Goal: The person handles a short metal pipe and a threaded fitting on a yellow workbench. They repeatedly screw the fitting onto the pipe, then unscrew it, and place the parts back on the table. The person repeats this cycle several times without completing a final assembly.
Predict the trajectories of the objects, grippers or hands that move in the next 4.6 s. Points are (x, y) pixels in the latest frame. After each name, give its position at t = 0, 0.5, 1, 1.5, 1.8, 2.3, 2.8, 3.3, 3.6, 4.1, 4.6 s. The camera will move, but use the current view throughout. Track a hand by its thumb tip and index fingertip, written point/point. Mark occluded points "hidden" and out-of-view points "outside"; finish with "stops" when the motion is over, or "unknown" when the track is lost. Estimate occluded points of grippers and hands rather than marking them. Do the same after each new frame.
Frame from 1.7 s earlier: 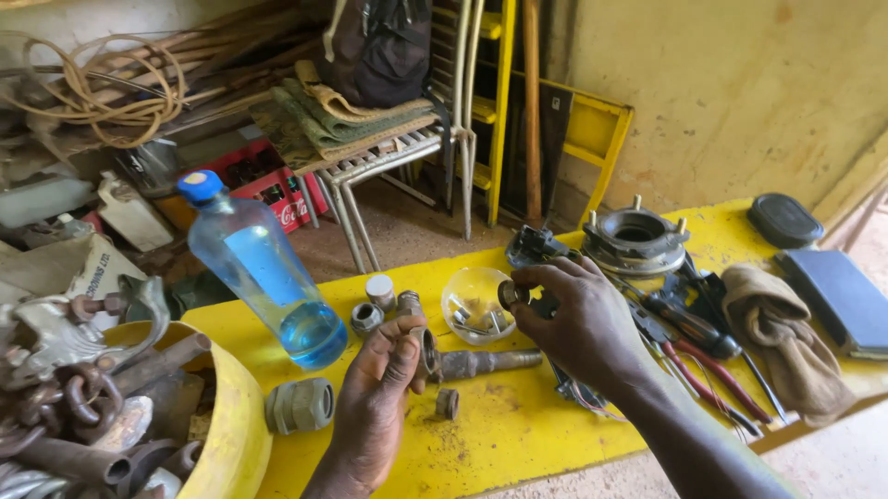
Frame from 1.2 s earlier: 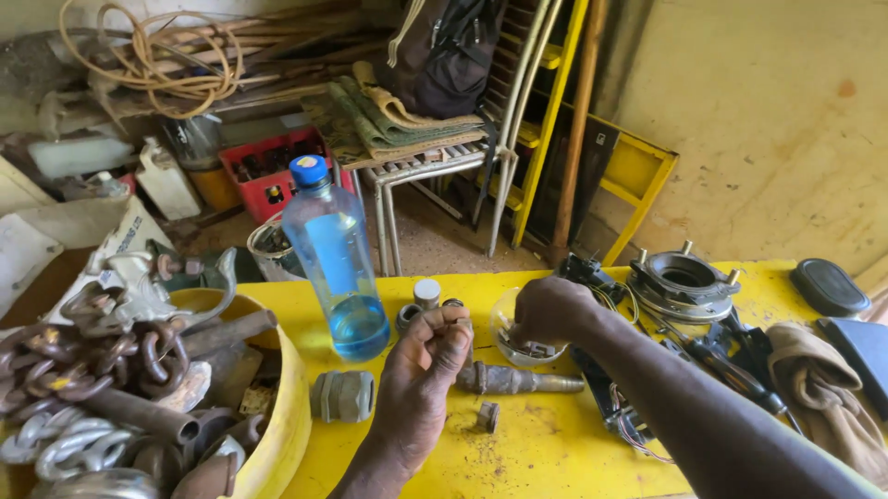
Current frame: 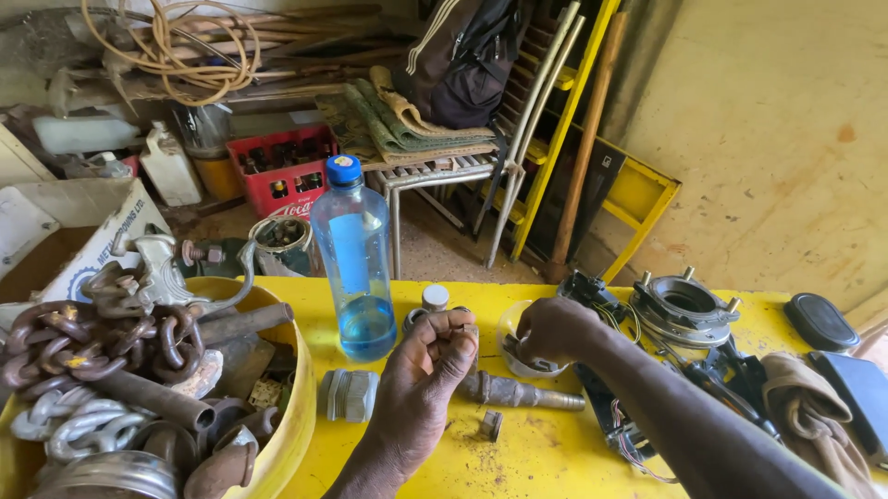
short metal pipe: (445, 347) (451, 349) (453, 347) (448, 352) (453, 352) (477, 366) (483, 381) (480, 382) (476, 384) (485, 384) (483, 383)
threaded hex metal fitting: (515, 344) (522, 342) (525, 336) (524, 339) (554, 319) (501, 368) (508, 382) stops
left hand: (470, 343)/(473, 320) (474, 344)/(477, 322) (475, 344)/(478, 323) (473, 346)/(476, 323) (472, 343)/(476, 324) (475, 350)/(491, 356) (488, 359)/(490, 370) (480, 352)/(487, 373) (480, 350)/(490, 374) (489, 366)/(492, 372) (486, 364)/(490, 373)
right hand: (516, 342)/(524, 337) (527, 345)/(534, 337) (536, 341)/(538, 332) (525, 340)/(523, 320) (545, 323)/(552, 318) (494, 395)/(500, 359) (504, 403)/(509, 366) (508, 398)/(507, 364) (505, 404)/(505, 367) (511, 394)/(507, 381) (502, 404)/(511, 368)

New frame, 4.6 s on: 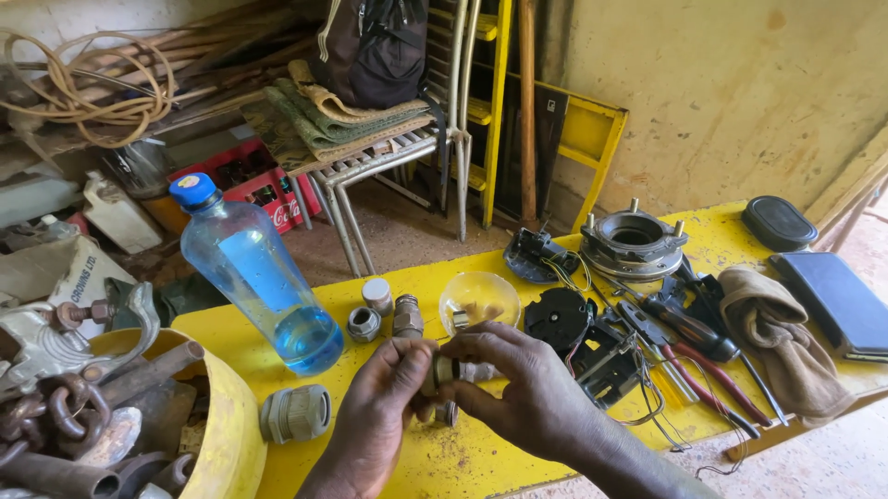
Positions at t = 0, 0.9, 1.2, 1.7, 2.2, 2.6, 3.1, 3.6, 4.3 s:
short metal pipe: (426, 370) (427, 371) (426, 367) (428, 371) (437, 373) (437, 364) (448, 374) (442, 374) (443, 383)
threaded hex metal fitting: (444, 369) (446, 365) (446, 368) (449, 374) (460, 375) (460, 367) (469, 377) (464, 377) (462, 383)
left hand: (423, 351)/(434, 358) (426, 357)/(440, 346) (421, 348)/(440, 351) (423, 352)/(441, 351) (440, 375)/(442, 348) (440, 365)/(446, 342) (454, 378)/(462, 349) (444, 368)/(457, 348) (443, 367)/(456, 351)
right hand: (440, 391)/(444, 350) (447, 376)/(454, 359) (450, 387)/(456, 359) (454, 393)/(453, 362) (466, 338)/(466, 396) (462, 360)/(469, 377) (474, 342)/(473, 419) (474, 348)/(495, 399) (466, 400)/(470, 369)

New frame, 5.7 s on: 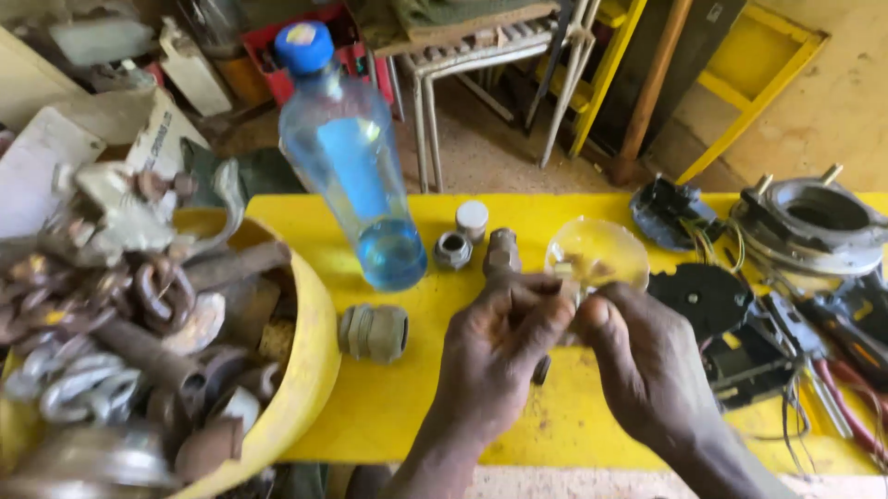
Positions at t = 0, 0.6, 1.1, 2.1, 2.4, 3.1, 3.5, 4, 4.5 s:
short metal pipe: (562, 308) (541, 362) (593, 313) (570, 319) (578, 322) (561, 316) (581, 331) (578, 326) (571, 324)
threaded hex metal fitting: (584, 306) (562, 364) (612, 318) (588, 329) (589, 330) (591, 319) (593, 333) (597, 330) (594, 339)
left hand: (567, 310)/(569, 323) (552, 349)/(576, 336) (599, 309)/(607, 319) (571, 315)/(581, 316) (586, 321)/(593, 329) (560, 304)/(564, 330) (588, 324)/(600, 326) (584, 323)/(585, 321) (570, 324)/(567, 324)
right hand: (595, 315)/(591, 347) (571, 370)/(584, 343) (614, 331)/(613, 333) (580, 352)/(600, 315) (609, 295)/(603, 370) (592, 341)/(609, 315) (607, 313)/(602, 374) (604, 322)/(603, 365) (618, 308)/(608, 379)

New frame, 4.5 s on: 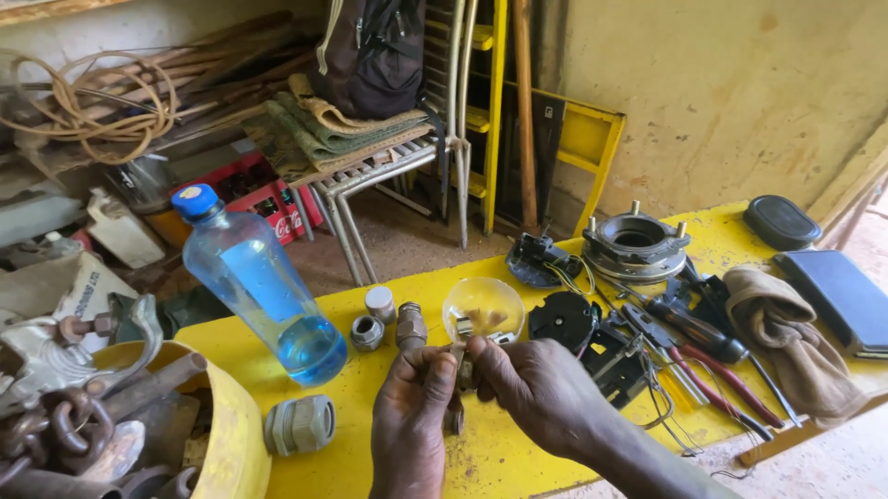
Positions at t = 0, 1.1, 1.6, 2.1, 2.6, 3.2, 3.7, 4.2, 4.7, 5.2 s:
short metal pipe: (452, 366) (432, 367) (445, 367) (440, 374) (430, 372) (432, 375) (434, 371) (438, 374) (439, 373) (432, 368)
threaded hex metal fitting: (468, 371) (448, 370) (459, 370) (457, 375) (447, 368) (447, 371) (451, 367) (456, 371) (457, 367) (462, 361)
left hand: (449, 365)/(452, 367) (425, 355)/(449, 339) (435, 360)/(450, 338) (438, 360)/(444, 361) (422, 352)/(440, 360) (426, 354)/(448, 356) (423, 352)/(442, 355) (428, 351)/(452, 348) (427, 352)/(450, 349) (420, 352)/(439, 356)
right hand: (474, 341)/(490, 404) (460, 374)/(467, 363) (469, 356)/(476, 381) (458, 372)/(464, 375) (461, 382)/(462, 376) (452, 363)/(462, 375) (450, 391)/(455, 363) (457, 391)/(459, 360) (465, 390)/(460, 370) (478, 376)/(475, 367)

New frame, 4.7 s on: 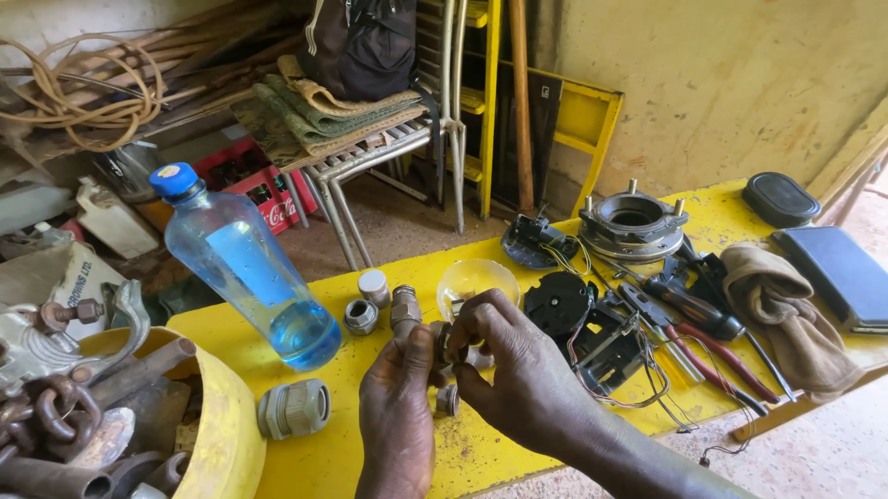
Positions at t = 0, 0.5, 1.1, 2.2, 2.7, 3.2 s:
short metal pipe: (436, 352) (429, 347) (417, 341) (421, 354) (446, 358) (416, 349)
threaded hex metal fitting: (454, 345) (459, 339) (476, 370) (465, 399) (481, 376) (484, 345)
left hand: (424, 331)/(447, 328) (416, 331)/(436, 336) (396, 325)/(405, 328) (427, 343)/(426, 316) (452, 352)/(455, 319) (380, 334)/(410, 355)
right hand: (462, 368)/(456, 348) (476, 355)/(472, 345) (477, 389)/(448, 324) (467, 409)/(426, 356) (484, 388)/(447, 374) (479, 362)/(493, 332)

